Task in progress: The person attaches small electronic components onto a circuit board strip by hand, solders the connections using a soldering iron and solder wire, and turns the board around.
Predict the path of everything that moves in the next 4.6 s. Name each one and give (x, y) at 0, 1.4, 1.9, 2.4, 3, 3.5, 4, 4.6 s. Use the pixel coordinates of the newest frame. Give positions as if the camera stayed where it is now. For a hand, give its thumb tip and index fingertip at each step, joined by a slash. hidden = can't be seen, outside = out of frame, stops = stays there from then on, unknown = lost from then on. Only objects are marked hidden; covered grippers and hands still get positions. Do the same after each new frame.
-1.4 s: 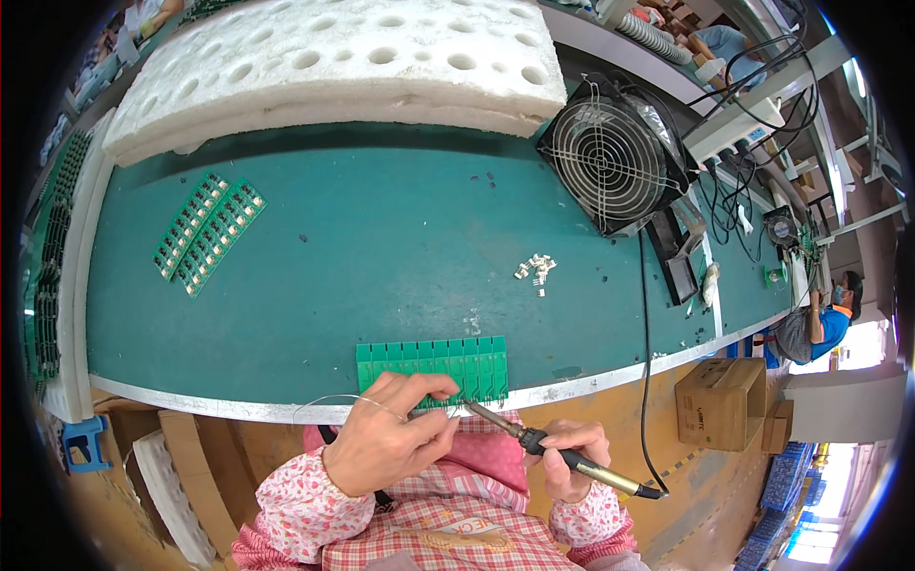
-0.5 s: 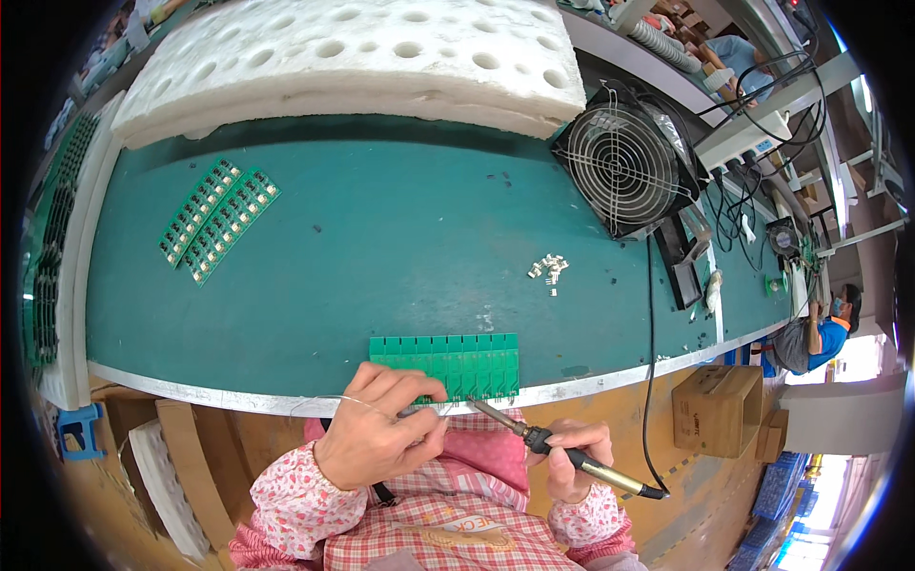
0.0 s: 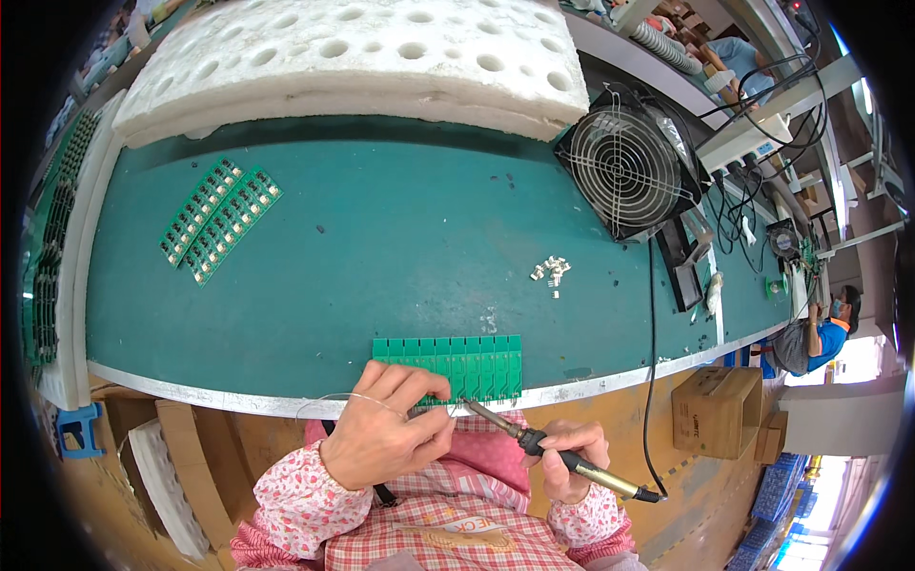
soldering iron: (560, 454) (552, 454) (551, 455) (563, 454) (540, 457) (534, 462) (502, 436) (542, 456)
thin solder wire: (375, 401) (365, 404) (368, 406) (356, 417) (360, 406) (364, 405) (357, 456) (330, 412)
left hand: (441, 425)/(427, 429) (431, 426)/(417, 430) (431, 423)/(416, 428) (415, 427)/(404, 429) (416, 423)/(406, 422) (419, 420)/(410, 421) (417, 460)/(402, 462) (393, 423)/(375, 427)
right hand: (539, 449)/(551, 439) (528, 449)/(541, 438) (529, 450)/(539, 440) (542, 453)/(556, 443) (517, 452)/(527, 440) (514, 458)/(526, 445) (472, 460)/(468, 440) (526, 454)/(536, 439)

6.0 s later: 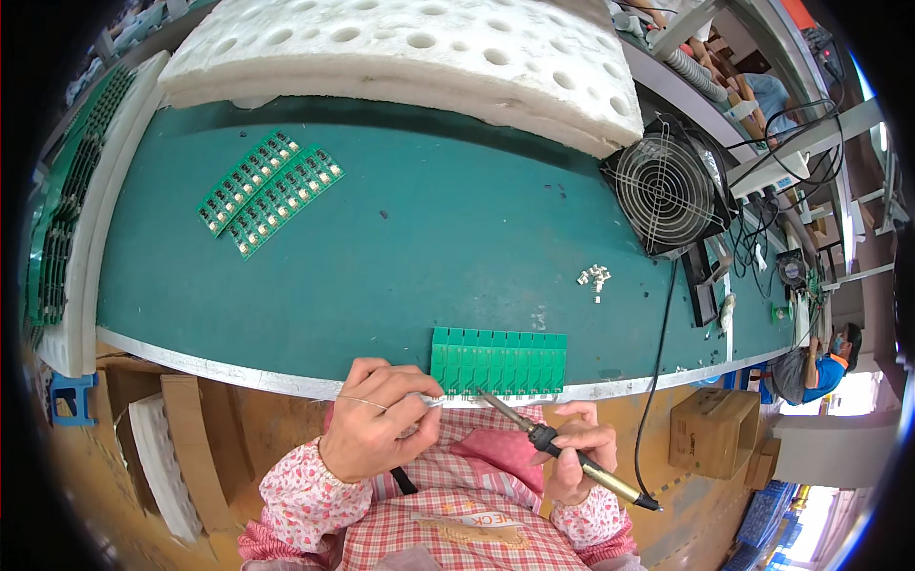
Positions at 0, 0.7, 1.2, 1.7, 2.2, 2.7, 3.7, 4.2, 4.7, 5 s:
green circuit board strip: (497, 363) (497, 363) (497, 363) (497, 363) (497, 363) (497, 363) (506, 360) (499, 343) (502, 336) (500, 332)
soldering iron: (566, 453) (555, 446) (547, 454) (554, 449) (541, 445) (536, 451) (664, 396) (580, 356) stops
thin solder wire: (375, 404) (369, 404) (373, 403) (365, 399) (366, 400) (367, 406) (364, 336) (350, 300) (359, 293) (352, 292)
left hand: (430, 409)/(416, 418) (424, 413)/(407, 424) (427, 410)/(417, 415) (421, 411)/(408, 414) (420, 409)/(411, 410) (419, 406)/(408, 416) (411, 365)/(437, 353) (415, 343)/(433, 327) (420, 332)/(435, 316) (418, 329)/(432, 316)
right hand: (566, 451)/(568, 439) (548, 442)/(552, 435) (542, 454)/(547, 443) (553, 451)/(556, 436) (535, 441)/(539, 433) (532, 450)/(537, 439) (660, 386)/(667, 374) (564, 366)/(574, 339) unknown

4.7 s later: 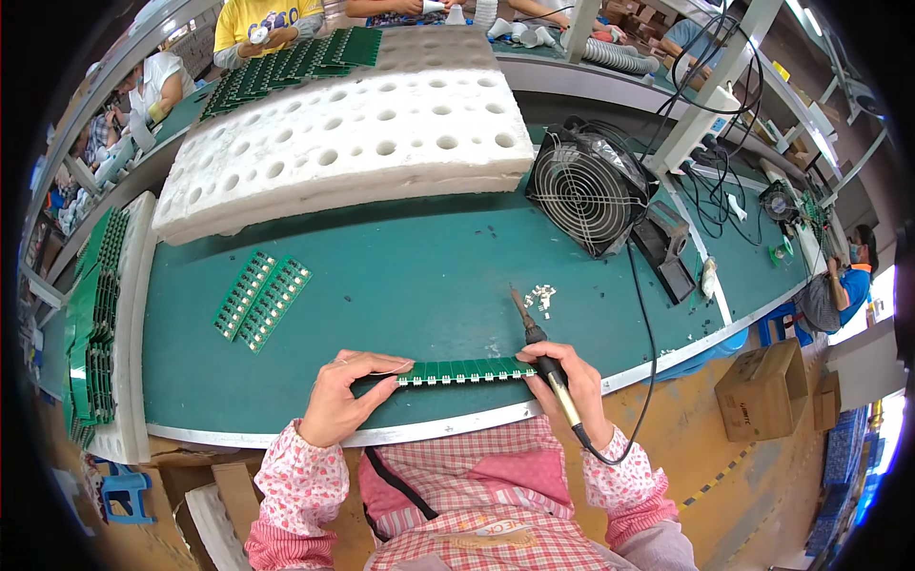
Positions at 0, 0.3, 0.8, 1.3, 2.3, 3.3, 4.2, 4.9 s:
green circuit board strip: (465, 371) (463, 369) (473, 350) (454, 354) stops
soldering iron: (545, 368) (547, 366) (557, 368) (489, 389) (544, 316) (523, 334) stops
thin solder wire: (340, 363) (336, 363) (329, 332) (337, 312) (350, 280) (363, 296) stops
left hand: (395, 383)/(403, 368) (394, 381)/(402, 369) (395, 344)/(401, 337) outside (398, 299)/(384, 304) (413, 317)/(399, 317) stops

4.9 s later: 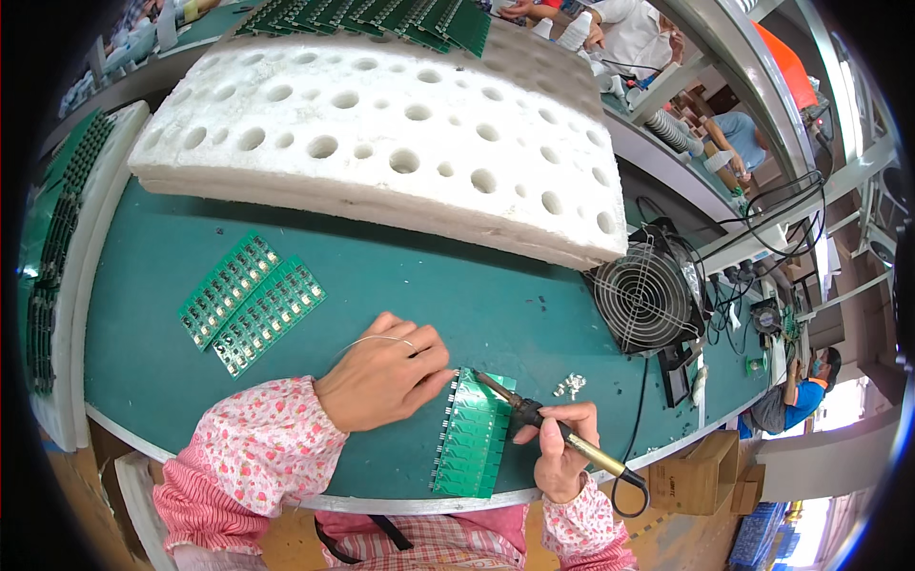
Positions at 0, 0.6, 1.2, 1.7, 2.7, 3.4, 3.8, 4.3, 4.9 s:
soldering iron: (555, 427) (551, 440) (549, 440) (551, 440) (560, 444) (548, 451) stops
thin solder wire: (386, 338) (387, 351) (393, 351) (395, 351) (384, 359) (396, 368) (396, 369) (398, 367) (399, 362)
left hand: (443, 379)/(434, 373) (440, 393)/(436, 385) (444, 391)/(440, 383) (446, 393)/(446, 382) (436, 399)/(434, 391) (442, 410)/(445, 394) (437, 411)/(440, 401) (441, 409)/(444, 398) (437, 398)/(437, 391)
right hand: (546, 423)/(550, 414) (544, 432)/(545, 427) (542, 432)/(544, 425) (545, 432)/(546, 423) (554, 439)/(556, 430) (533, 446)/(540, 438) stops

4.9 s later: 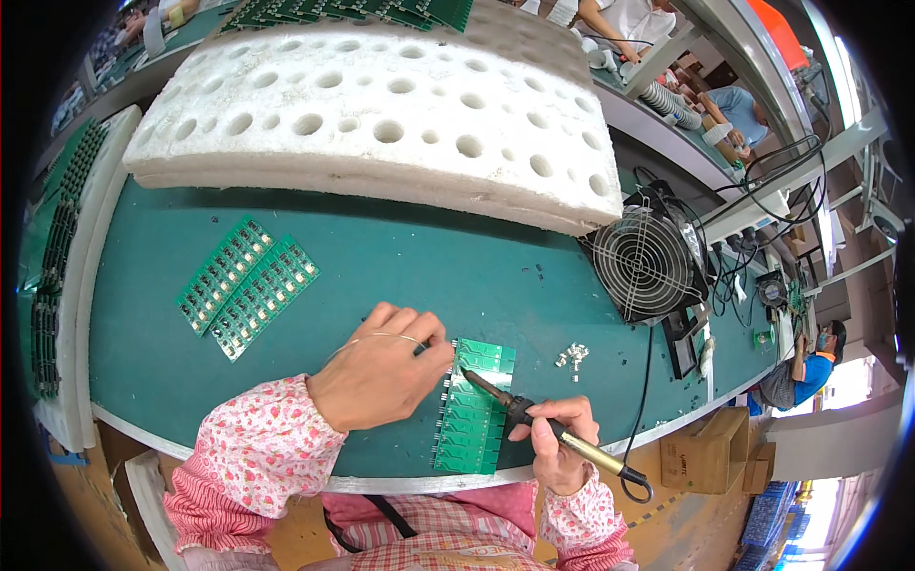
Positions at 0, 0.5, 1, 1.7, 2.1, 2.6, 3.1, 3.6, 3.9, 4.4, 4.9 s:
green circuit board strip: (473, 407) (473, 407) (468, 410) (492, 395) stops
soldering iron: (548, 424) (521, 448) (526, 418) (576, 425) (596, 437) (573, 413) (569, 410) (565, 416) (571, 416) (565, 415) (583, 425)
thin solder wire: (392, 335) (415, 440) (347, 391) (466, 245) (391, 327) (402, 348) (403, 348) (404, 351) (404, 348) (408, 348) (399, 345)
left hand: (432, 371)/(431, 363) (471, 467)/(467, 461) (375, 396)/(363, 400) (486, 286)/(481, 278) (440, 362)/(426, 365) (449, 385)/(440, 381) (449, 385)/(443, 380) (450, 387)/(444, 380) (451, 384)/(447, 376) (454, 383)/(449, 375) (448, 380)/(440, 377)
right hand: (533, 419)/(536, 412) (495, 457)/(497, 450) (484, 432)/(511, 396) (540, 425)/(570, 404) (587, 435)/(593, 422) (575, 404)/(566, 400) (568, 402)/(561, 400) (561, 409)/(557, 405) (570, 408)/(563, 404) (564, 406)/(558, 403) (579, 417)/(573, 411)

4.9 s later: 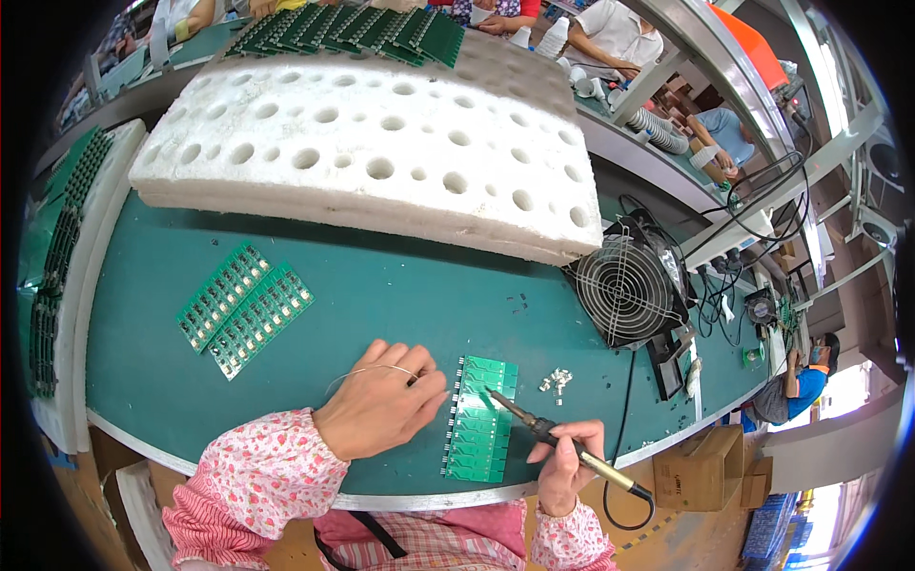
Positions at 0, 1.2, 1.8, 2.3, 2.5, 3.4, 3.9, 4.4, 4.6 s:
soldering iron: (568, 444) (564, 426) (554, 430) (568, 439) (559, 447) stops
left hand: (437, 402)/(429, 398) (422, 392)/(409, 395) (431, 397)/(410, 400) (428, 401)/(411, 404) (433, 408)/(415, 408) (431, 411)/(421, 408) stops
right hand: (563, 436)/(558, 431) (564, 413)/(558, 413) (555, 420)/(551, 418) (572, 431)/(566, 427) (559, 440)/(555, 435) stops

